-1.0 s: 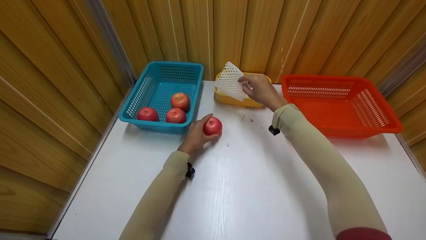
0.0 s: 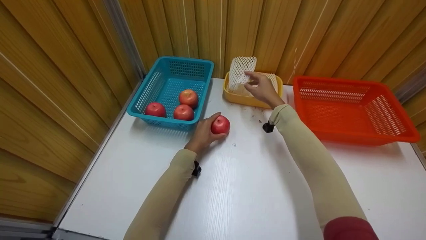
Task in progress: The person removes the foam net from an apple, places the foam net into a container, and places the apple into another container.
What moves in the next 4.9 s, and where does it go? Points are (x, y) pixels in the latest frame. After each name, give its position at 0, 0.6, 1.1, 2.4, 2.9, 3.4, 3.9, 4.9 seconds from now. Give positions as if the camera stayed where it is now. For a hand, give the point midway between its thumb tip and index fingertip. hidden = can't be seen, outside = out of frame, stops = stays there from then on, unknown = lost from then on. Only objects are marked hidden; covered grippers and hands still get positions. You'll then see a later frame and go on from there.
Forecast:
white foam net: (241, 73) (245, 79) stops
right hand: (247, 81) (252, 88) (252, 91) (242, 95) (248, 90) unknown

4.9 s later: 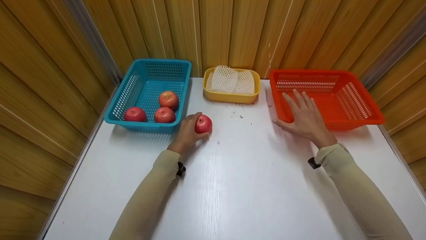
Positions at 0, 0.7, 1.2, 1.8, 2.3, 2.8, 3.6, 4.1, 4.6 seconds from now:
red apple: (203, 125) (207, 125) (205, 125) (204, 125) (207, 122) (204, 114) (184, 95) (168, 86) (156, 80)
left hand: (209, 125) (213, 126) (212, 126) (211, 127) (215, 124) (211, 117) (192, 96) (175, 88) (163, 81)

